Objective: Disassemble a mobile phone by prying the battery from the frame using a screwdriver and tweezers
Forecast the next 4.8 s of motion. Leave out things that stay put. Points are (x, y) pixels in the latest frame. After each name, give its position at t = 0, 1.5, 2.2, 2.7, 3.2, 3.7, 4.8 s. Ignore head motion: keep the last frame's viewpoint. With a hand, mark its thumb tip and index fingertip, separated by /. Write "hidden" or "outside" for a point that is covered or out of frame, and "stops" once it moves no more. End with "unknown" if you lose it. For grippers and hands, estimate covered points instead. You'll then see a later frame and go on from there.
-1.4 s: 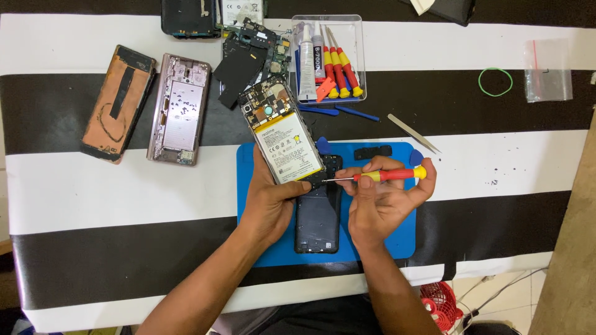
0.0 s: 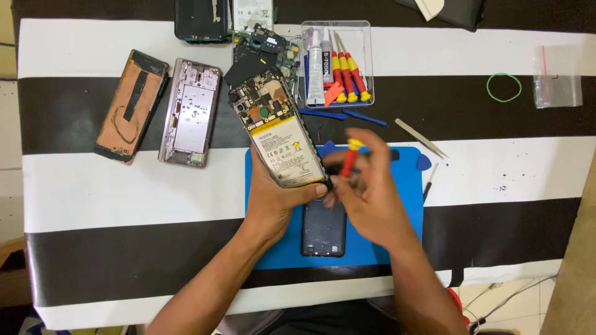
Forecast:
red and yellow screwdriver: (349, 161) (396, 159) (373, 165) (365, 168) (342, 169) (335, 166) (339, 160)
left hand: (326, 189)/(279, 132) (309, 177)/(268, 128) (316, 177)/(276, 128) (314, 175)/(275, 129) (312, 174)/(273, 132) (305, 170)/(273, 131) (313, 165)/(286, 130)
right hand: (338, 180)/(354, 133) (373, 156)/(437, 134) (345, 168)/(409, 148) (344, 168)/(401, 149) (330, 172)/(365, 142) (325, 169)/(342, 148) (320, 170)/(349, 146)

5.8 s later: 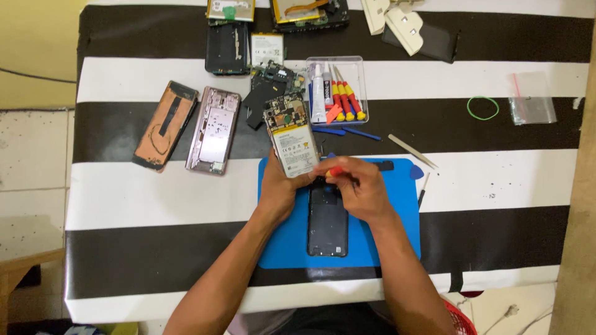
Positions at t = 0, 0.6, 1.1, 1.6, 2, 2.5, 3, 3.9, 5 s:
opened phone with white battery: (292, 140) (287, 138) (284, 138) (285, 139) (286, 137) (283, 141) (286, 139) (283, 136) (266, 132)
red and yellow screwdriver: (334, 171) (336, 167) (332, 166) (330, 166) (327, 173) (333, 174) (341, 170) (392, 155) (380, 133)
left hand: (317, 172)/(295, 143) (312, 166)/(284, 142) (312, 167)/(285, 141) (314, 168)/(290, 144) (311, 162)/(295, 143) (276, 143)/(290, 139) (308, 154)/(297, 141) (303, 153)/(291, 135) (293, 154)/(277, 127)
right hand: (327, 174)/(335, 154) (319, 178)/(341, 154) (324, 168)/(336, 146) (325, 169)/(336, 149) (318, 175)/(333, 156) (320, 175)/(336, 159) (335, 170)/(352, 153) (372, 154)/(426, 134) (371, 139)/(368, 128)

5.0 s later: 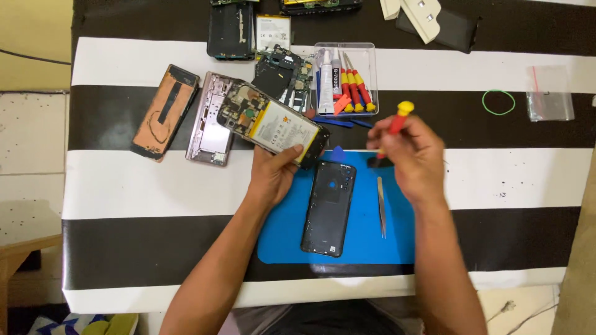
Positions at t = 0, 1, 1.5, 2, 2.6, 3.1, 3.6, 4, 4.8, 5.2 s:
opened phone with white battery: (273, 124) (281, 121) (280, 117) (280, 117) (292, 120) (295, 122) (295, 123) (280, 119) (284, 119) (295, 123)
red and yellow screwdriver: (394, 128) (358, 145) (358, 144) (361, 143) (369, 142) (366, 141) (366, 141) (355, 148) (364, 145) (370, 144)
left hand: (301, 148)/(285, 119) (317, 149)/(301, 122) (313, 147)/(296, 119) (313, 147)/(298, 119) (318, 151)/(304, 120) (312, 162)/(308, 123) (313, 162)/(309, 121) (305, 155)/(292, 115) (309, 154)/(300, 117) (317, 162)/(306, 120)
right hand: (385, 135)/(381, 122) (356, 147)/(381, 125) (355, 147)/(381, 126) (360, 146)/(386, 125) (366, 141)/(401, 125) (364, 140)/(397, 123) (363, 140)/(397, 124) (351, 149)/(380, 128) (362, 145)/(395, 126) (369, 144)/(406, 129)

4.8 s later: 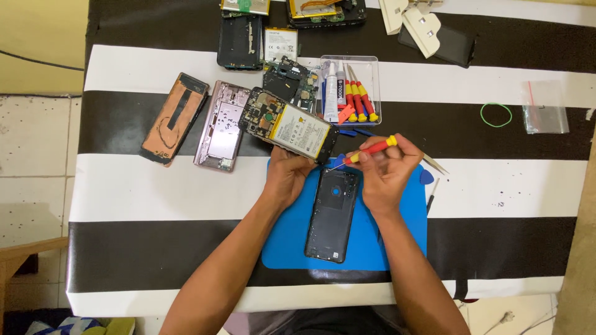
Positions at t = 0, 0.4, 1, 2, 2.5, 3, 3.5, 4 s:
opened phone with white battery: (290, 126) (300, 129) (301, 130) (301, 130) (291, 132) (286, 132) (275, 128) (272, 127)
red and yellow screwdriver: (367, 152) (373, 152) (368, 151) (376, 146) (372, 152) (365, 158) (351, 163) (341, 164)
left hand: (313, 160)/(304, 124) (320, 168)/(310, 127) (320, 169)/(310, 127) (320, 168)/(313, 129) (318, 161)/(308, 129) (316, 158)/(303, 130) (309, 151)/(294, 125) (309, 151)/(292, 121)
right hand: (365, 152)/(398, 135) (372, 151)/(408, 138) (367, 153)/(402, 138) (375, 145)/(408, 132) (371, 148)/(408, 145) (362, 154)/(392, 162) (342, 160)/(357, 161) (340, 161)/(346, 169)

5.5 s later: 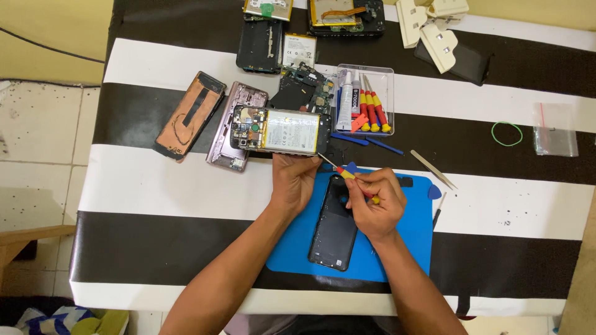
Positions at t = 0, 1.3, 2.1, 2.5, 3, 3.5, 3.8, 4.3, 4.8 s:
opened phone with white battery: (280, 130) (283, 132) (283, 131) (283, 131) (291, 131) (294, 132) (299, 131) stops
red and yellow screwdriver: (352, 181) (354, 182) (357, 180) (357, 181) (363, 184) (387, 165) (382, 169) stops
left hand: (319, 156)/(304, 119) (318, 164)/(301, 124) (319, 161)/(299, 122) (318, 158)/(302, 122) (324, 164)/(306, 125) (328, 165)/(311, 127) (332, 168)/(315, 126) stops
right hand: (351, 177)/(357, 185) (351, 177)/(358, 185) (354, 176)/(362, 186) (354, 177)/(361, 187) (358, 179)/(366, 186) (393, 165)/(399, 156) (388, 169)/(398, 163) stops

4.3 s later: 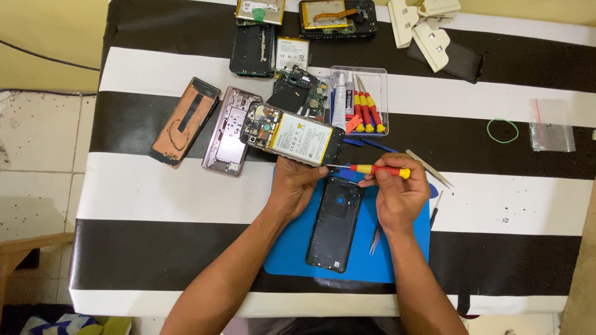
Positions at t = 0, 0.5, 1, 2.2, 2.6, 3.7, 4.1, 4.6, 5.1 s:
opened phone with white battery: (292, 136) (294, 135) (305, 139) (322, 148) stops
red and yellow screwdriver: (375, 169) (376, 169) (397, 190) (363, 189) (376, 184) (389, 160) stops
left hand: (329, 170)/(310, 130) (329, 170)/(312, 128) (336, 179)/(320, 134) (344, 174)/(340, 156) (337, 175)/(336, 154) stops
right hand: (382, 168)/(390, 162) (383, 167)/(390, 162) (402, 162)/(400, 157) (348, 180)/(344, 176) (358, 188)/(359, 162) (376, 161)/(424, 136) stops

